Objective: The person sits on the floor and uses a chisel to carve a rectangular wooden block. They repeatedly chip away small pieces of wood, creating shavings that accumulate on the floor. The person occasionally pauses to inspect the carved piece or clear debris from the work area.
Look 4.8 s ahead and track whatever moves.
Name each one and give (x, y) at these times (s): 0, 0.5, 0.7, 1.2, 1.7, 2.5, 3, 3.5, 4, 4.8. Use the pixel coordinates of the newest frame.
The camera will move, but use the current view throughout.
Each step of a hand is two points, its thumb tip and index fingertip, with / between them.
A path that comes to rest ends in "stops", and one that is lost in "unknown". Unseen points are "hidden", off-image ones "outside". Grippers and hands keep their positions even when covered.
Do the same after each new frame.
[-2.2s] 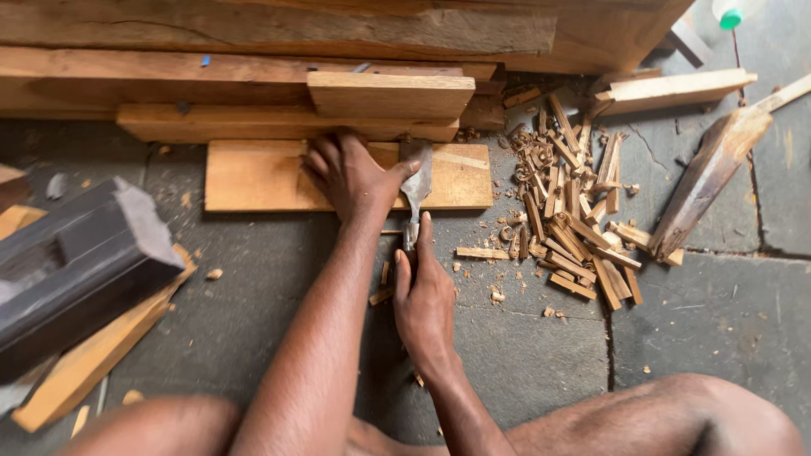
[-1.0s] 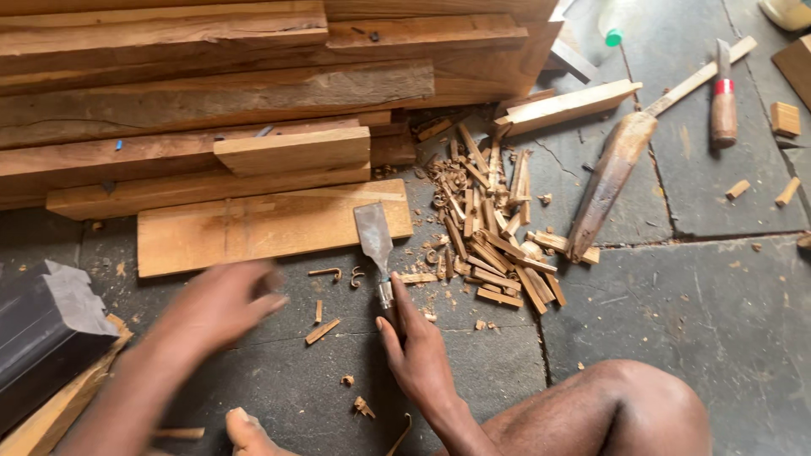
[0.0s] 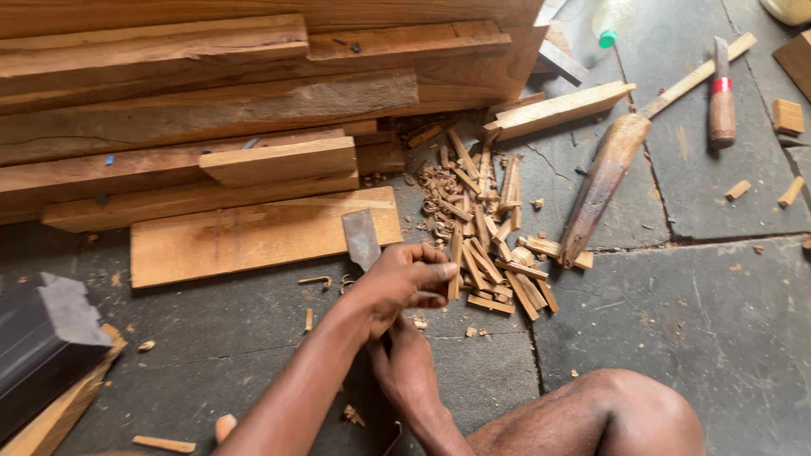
wide chisel with wooden handle: (378, 299) (380, 299) (426, 283) (398, 294) (376, 316) (368, 323) (358, 291) (393, 282) (387, 316) (375, 325)
thin brown wooden peg: (455, 262) (326, 241) (307, 219) (321, 225) (320, 217) (328, 210) (335, 205) (332, 211) stops
left hand: (456, 267)/(452, 267) (321, 241)/(324, 230) (304, 219)/(304, 211) (314, 219)/(317, 218) (324, 210)/(317, 212) (341, 217)/(316, 205) (355, 220)/(275, 205) (308, 251)/(297, 206) (313, 239)/(333, 212) (332, 245)/(337, 218)
right hand: (376, 335)/(383, 321) (375, 332)/(393, 283) (413, 314)/(439, 271) (390, 326)/(413, 278) (374, 349)/(389, 295) (368, 356)/(377, 303) (356, 319)/(369, 273) (385, 317)/(407, 263) (387, 344)/(400, 291) (372, 356)/(385, 300)

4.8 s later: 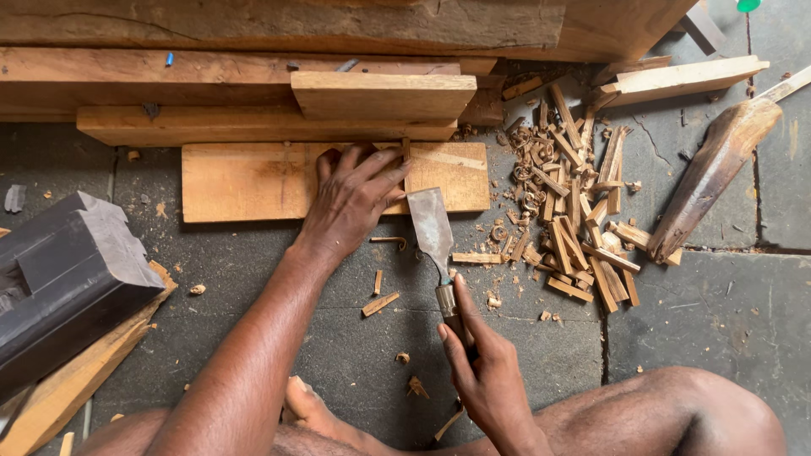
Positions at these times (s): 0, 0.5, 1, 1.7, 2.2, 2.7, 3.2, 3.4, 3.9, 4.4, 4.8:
wide chisel with wooden handle: (447, 299) (433, 304) (431, 301) (433, 294) (447, 245) (495, 255) (484, 263) (484, 260) (482, 259) (486, 266) (486, 266)
thin brown wooden peg: (407, 165) (408, 166) (407, 163) (410, 160) (410, 160) (410, 160) (410, 160) (410, 160) (410, 160) (420, 152) (407, 160)
tapered wooden peg: (139, 413) (139, 413) (139, 413) (139, 413) hidden hidden hidden (21, 392) (358, 176) (386, 164) (400, 174)
left hand: (396, 200)/(406, 170) (401, 200)/(405, 170) (431, 236)/(407, 166) (434, 214)/(365, 138) (418, 169)/(360, 131) (187, 400)/(172, 333) (138, 381)/(104, 363) (75, 343)/(66, 326) (344, 126)/(332, 130) (371, 165)/(369, 134) (393, 185)/(387, 173)
right hand: (441, 332)/(460, 274) (425, 335)/(452, 279) (423, 333)/(449, 278) (423, 308)/(444, 258) (441, 275)/(466, 228) (485, 290)/(506, 247) (469, 287)/(500, 250) (468, 285)/(496, 247) (461, 268)/(475, 228) (427, 184)/(425, 161) (425, 184)/(429, 176)

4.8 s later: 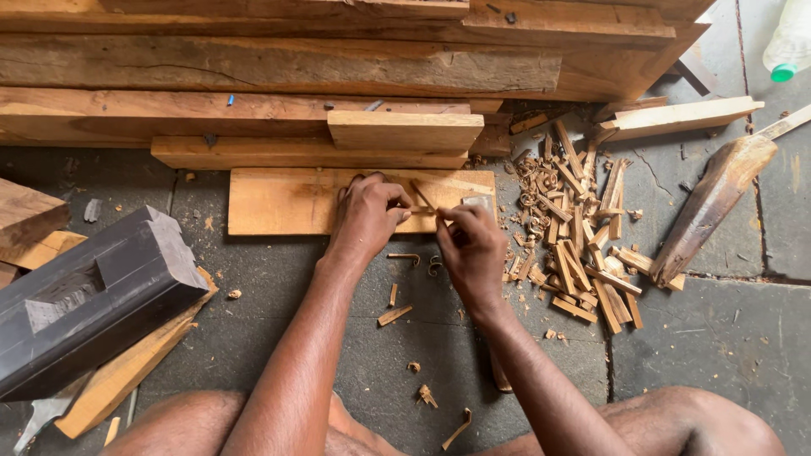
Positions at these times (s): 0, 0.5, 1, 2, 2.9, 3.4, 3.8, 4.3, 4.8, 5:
thin brown wooden peg: (424, 198) (429, 192) (428, 197) (441, 286) (457, 260) (461, 257) (454, 249) (373, 146) (397, 186) (403, 190)
tapered wooden peg: (418, 210) (414, 219) (423, 225) (369, 363) stops
flat orange wood strip: (528, 123) (528, 123) (528, 123) (528, 123) (528, 123) (528, 123) (492, 156) (434, 208) (419, 208) (419, 208)
left hand: (412, 219)/(407, 208) (409, 227)/(407, 211) (431, 233)/(421, 182) (412, 275)/(427, 278) (441, 262)/(452, 251) (440, 259)/(453, 250) (430, 243)/(448, 236) (366, 154)/(368, 135) (407, 189)/(398, 181) (411, 200)/(399, 189)
right hand: (441, 219)/(444, 212) (429, 220)/(434, 216) (480, 304)/(501, 264) (487, 338)/(516, 302) (611, 200)/(608, 193) (577, 194)/(592, 189) (523, 139)/(555, 123) (454, 214)/(453, 204) (480, 280)/(498, 243) (484, 350)/(517, 303)

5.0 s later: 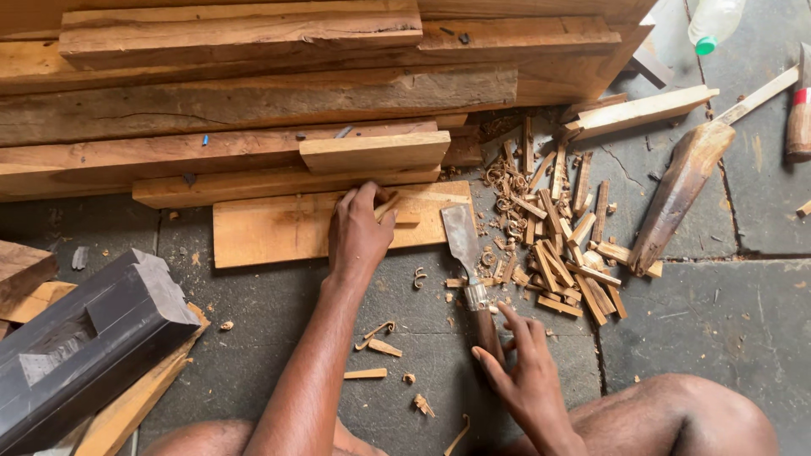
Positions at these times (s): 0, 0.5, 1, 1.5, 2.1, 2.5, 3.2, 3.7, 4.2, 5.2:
thin brown wooden peg: (385, 205) (393, 209) (400, 190) (408, 202) (407, 204) (401, 200) (397, 204) (404, 205) stops
left hand: (394, 214)/(382, 205) (395, 219)/(386, 204) (403, 201)/(395, 200) (411, 255)/(388, 191) (390, 235)/(399, 195) (404, 239)/(401, 207) (406, 237)/(401, 215) (405, 234)/(403, 212) (406, 231)/(402, 212) (407, 233)/(404, 205)
right hand: (478, 351)/(504, 303) (469, 350)/(488, 300) (481, 348)/(494, 315) (481, 342)/(495, 308) (475, 341)/(491, 304) (478, 339)/(492, 304) (478, 339)/(491, 300) (477, 344)/(490, 304) (476, 347)/(487, 302) (478, 353)/(484, 286)

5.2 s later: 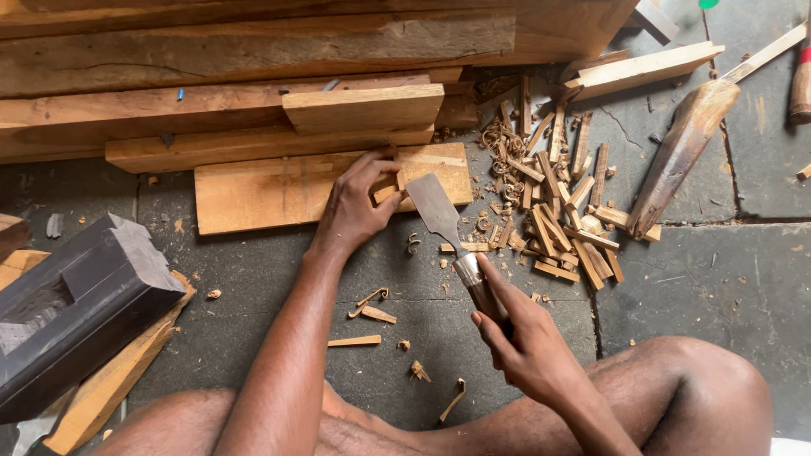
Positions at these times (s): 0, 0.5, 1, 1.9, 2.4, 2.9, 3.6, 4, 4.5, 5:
wide chisel with wooden handle: (469, 270) (494, 267) (459, 272) (444, 278) (443, 279) (444, 283) (433, 285) (424, 237) (448, 280) (443, 280)
left hand: (399, 199)/(396, 169) (405, 198)/(396, 163) (405, 198)/(376, 138) (395, 198)/(396, 171) (394, 199)/(394, 174) (395, 202)/(391, 170) (392, 199)/(382, 158) (392, 196)/(367, 143) (400, 196)/(373, 146) (394, 199)/(373, 152)
right hand: (473, 319)/(479, 250) (497, 314)/(508, 259) (458, 307)/(465, 251) (442, 311)/(450, 251) (441, 316)/(450, 258) (446, 320)/(451, 258) (427, 315)/(441, 261) (428, 276)/(439, 228) (445, 309)/(457, 252) (440, 314)/(449, 258)

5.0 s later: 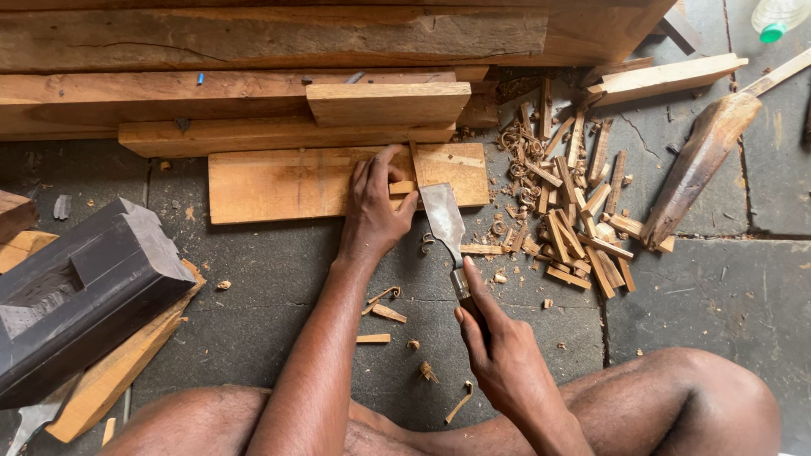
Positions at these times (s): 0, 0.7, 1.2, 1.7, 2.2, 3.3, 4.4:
wide chisel with wooden handle: (463, 281) (454, 285) (437, 229) (492, 253) (469, 285) (454, 266) (478, 279)
flat orange wood strip: (400, 187) (411, 190) (411, 190) (411, 190) (413, 189) hidden (417, 187)
left hand: (413, 196)/(396, 147) (447, 210)/(379, 190) (421, 149)/(373, 168) (387, 198)/(403, 157) (417, 196)/(415, 166) (442, 185)/(375, 146) (400, 193)/(424, 161)
right hand: (458, 316)/(469, 260) (451, 317)/(462, 263) (430, 251)/(439, 203) (478, 283)/(511, 228) (460, 315)/(481, 261) (446, 288)/(459, 237) (470, 306)/(487, 249)

